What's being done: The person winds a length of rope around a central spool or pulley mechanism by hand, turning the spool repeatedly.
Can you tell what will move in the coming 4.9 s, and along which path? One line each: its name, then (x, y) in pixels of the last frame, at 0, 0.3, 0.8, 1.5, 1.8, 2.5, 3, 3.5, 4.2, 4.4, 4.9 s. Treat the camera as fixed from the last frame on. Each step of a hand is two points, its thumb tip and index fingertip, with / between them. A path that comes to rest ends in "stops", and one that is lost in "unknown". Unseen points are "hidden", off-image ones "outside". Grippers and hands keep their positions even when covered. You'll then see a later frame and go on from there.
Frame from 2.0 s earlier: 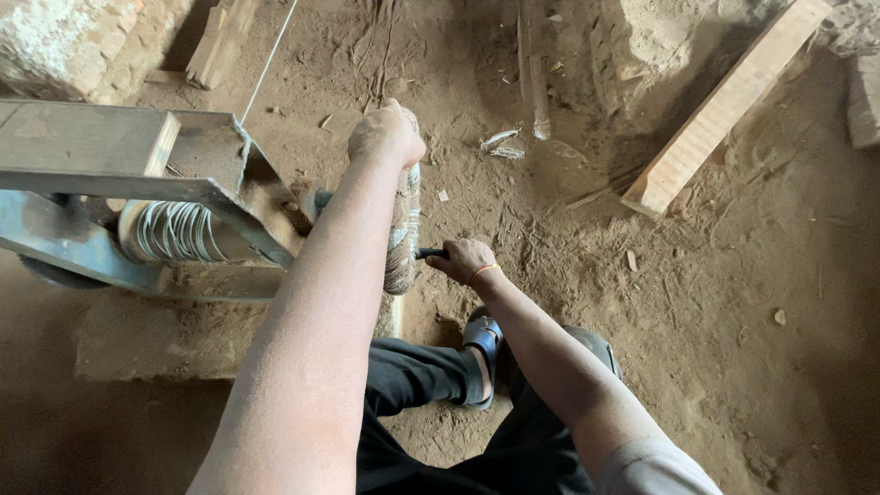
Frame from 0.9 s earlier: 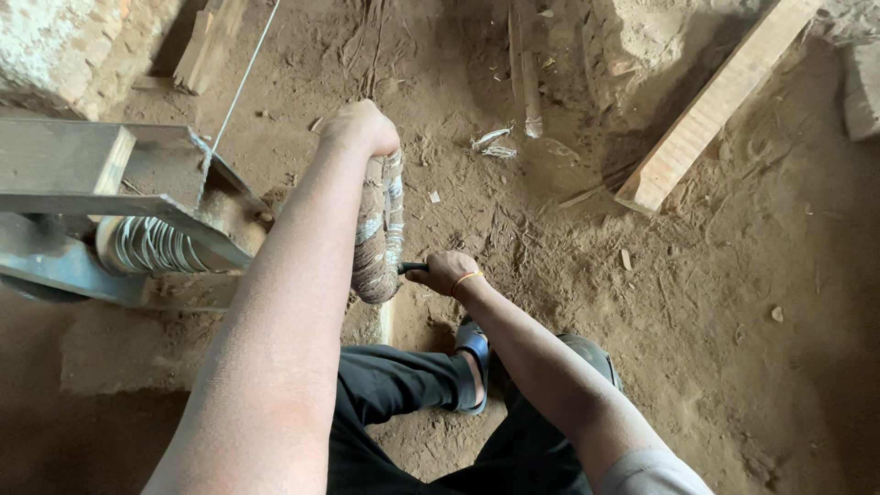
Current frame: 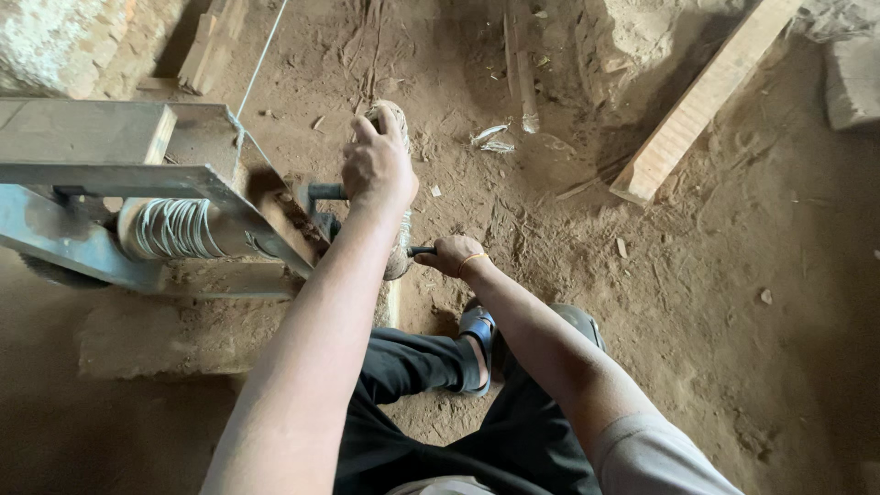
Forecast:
left hand: (390, 169)/(373, 101) (391, 161)/(372, 103) (393, 158)/(374, 107) (394, 154)/(375, 106) (393, 142)/(375, 103) (388, 133)/(373, 104) (375, 131)/(362, 109) (379, 125)/(366, 117) (377, 164)/(358, 101) (395, 155)/(377, 104) (386, 141)/(363, 106)
right hand: (415, 261)/(443, 261) (416, 264)/(442, 264) (413, 270)/(442, 271) (415, 271)/(442, 271) (415, 274)/(440, 274) stops

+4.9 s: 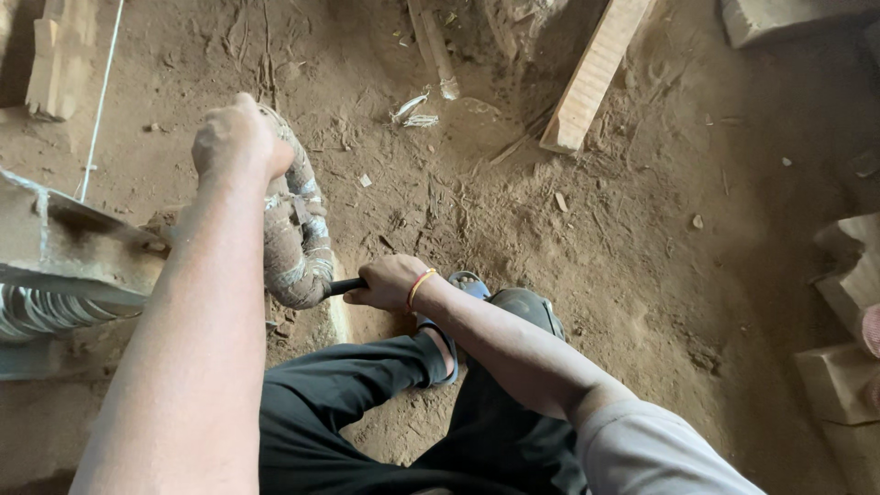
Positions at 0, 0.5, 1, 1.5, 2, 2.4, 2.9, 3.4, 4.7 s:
left hand: (272, 155)/(234, 116) (268, 152)/(235, 111) (273, 151)/(236, 111) (275, 151)/(237, 112) (281, 151)/(241, 112) (291, 147)/(252, 110) (282, 144)/(270, 133) (287, 150)/(277, 145) (295, 167)/(262, 113)
right hand: (346, 301)/(373, 292) (347, 301)/(374, 292) (347, 300)/(371, 290) (347, 292)/(378, 289) (343, 319)/(340, 254) (324, 318)/(322, 259) (317, 332)/(316, 273) (314, 337)/(313, 281) (299, 312)/(302, 270)

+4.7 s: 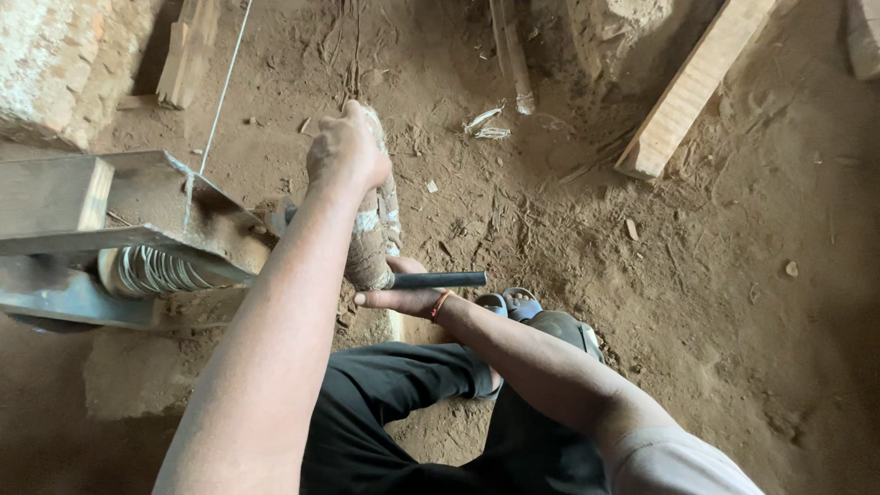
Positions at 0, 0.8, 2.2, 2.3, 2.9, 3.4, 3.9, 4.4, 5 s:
left hand: (371, 168)/(348, 117) (364, 144)/(354, 127) (384, 141)/(367, 141) (385, 142)/(368, 141) (378, 123)/(351, 107) (371, 183)/(336, 117) (372, 162)/(344, 117) (372, 147)/(363, 136) (370, 148)/(360, 134)
right hand: (359, 304)/(365, 265) (355, 298)/(358, 255) (347, 300)/(351, 253) (356, 302)/(350, 253) (358, 302)/(356, 255) (354, 302)/(345, 263) (350, 277)/(357, 274) (357, 259)/(368, 264) (367, 315)/(383, 256)

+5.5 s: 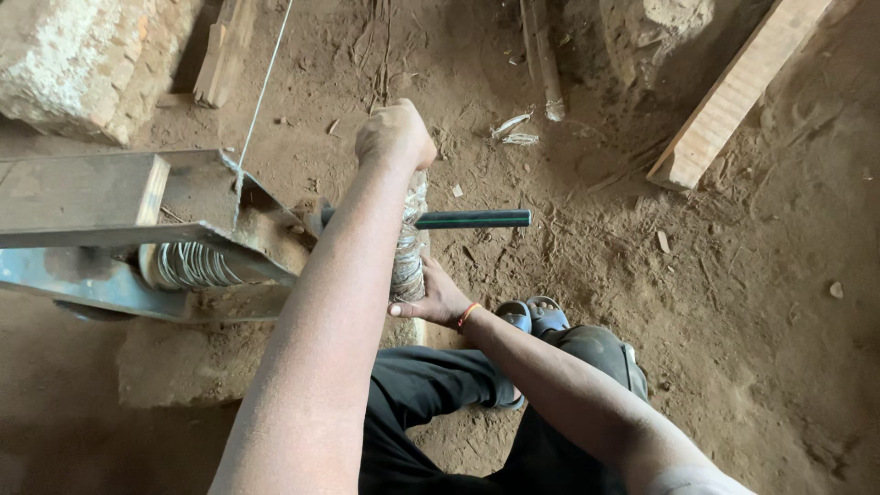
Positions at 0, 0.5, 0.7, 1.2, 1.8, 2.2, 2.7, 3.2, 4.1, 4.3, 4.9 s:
left hand: (407, 152)/(388, 117) (414, 142)/(407, 142) (414, 146)/(407, 148) (412, 146)/(405, 147) (450, 94)/(444, 77) (460, 189)/(447, 189) (458, 159)/(443, 162) (457, 149)/(443, 152) (452, 142)/(444, 138) (447, 138)/(439, 132) (445, 145)/(442, 141)
right hand: (390, 315)/(397, 249) (384, 300)/(396, 255) (380, 295)/(394, 260) (392, 302)/(387, 264) (395, 304)/(387, 264) (391, 299)/(386, 271) (394, 273)/(390, 260) (395, 262)/(388, 250) (399, 309)/(398, 270) (398, 305)/(392, 280) (389, 298)/(389, 281)

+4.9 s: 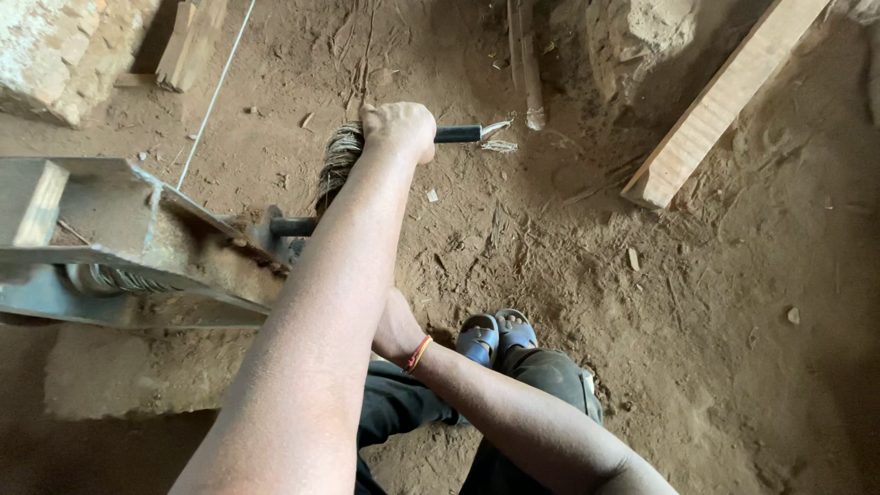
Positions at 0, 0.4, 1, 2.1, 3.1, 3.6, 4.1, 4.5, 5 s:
left hand: (411, 148)/(408, 144) (414, 147)/(409, 142) (428, 147)/(420, 143) (428, 137)/(423, 135) (423, 137)/(418, 127) (316, 304)/(293, 262) (344, 329)/(357, 289) (341, 318)/(360, 295) (340, 326)/(340, 265)
right hand: (341, 310)/(344, 290) (348, 325)/(352, 271) (355, 328)/(350, 291) (357, 312)/(357, 297) (440, 148)/(449, 127) (445, 158)/(446, 129) (447, 158)/(447, 128) (452, 163)/(451, 138) (452, 164)/(449, 141)

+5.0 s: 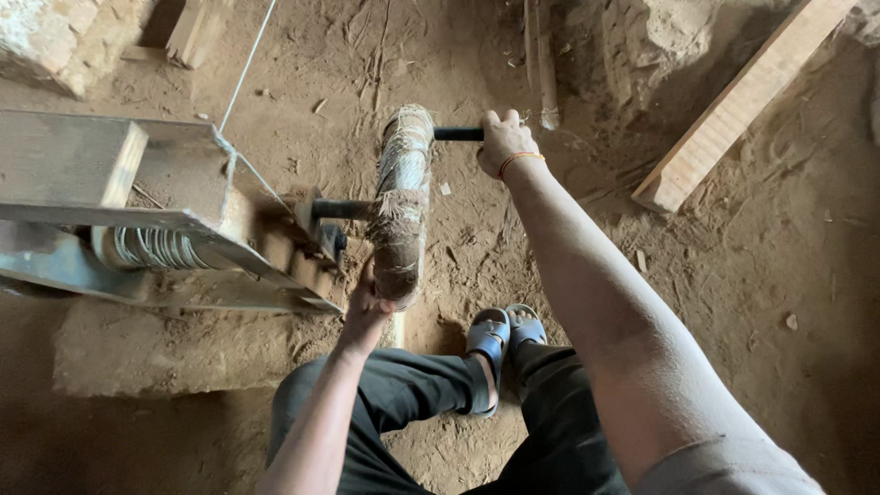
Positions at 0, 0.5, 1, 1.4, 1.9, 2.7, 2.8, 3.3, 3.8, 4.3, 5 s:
rope-wrapped handwheel with black crank handle: (403, 206) (402, 205) (400, 207) (399, 208) (412, 208) (423, 214) (421, 211) (418, 204) stops
left hand: (391, 303)/(380, 245) (384, 293)/(406, 264) (382, 273)/(404, 255) (396, 270)/(381, 251) (444, 190)/(394, 110) (427, 191)/(402, 109) (424, 183)/(397, 102) (432, 174)/(396, 102) (440, 169)/(409, 106) (434, 172)/(402, 109) (427, 165)/(410, 141)
right hand: (489, 153)/(487, 130) (485, 154)/(484, 133) (482, 160)/(482, 143) (481, 160)/(479, 141) (484, 168)/(485, 142) (387, 321)/(380, 268) (385, 315)/(382, 269) (379, 304)/(389, 258) (379, 300)/(386, 256) (394, 318)/(383, 261) (384, 306)/(389, 256)

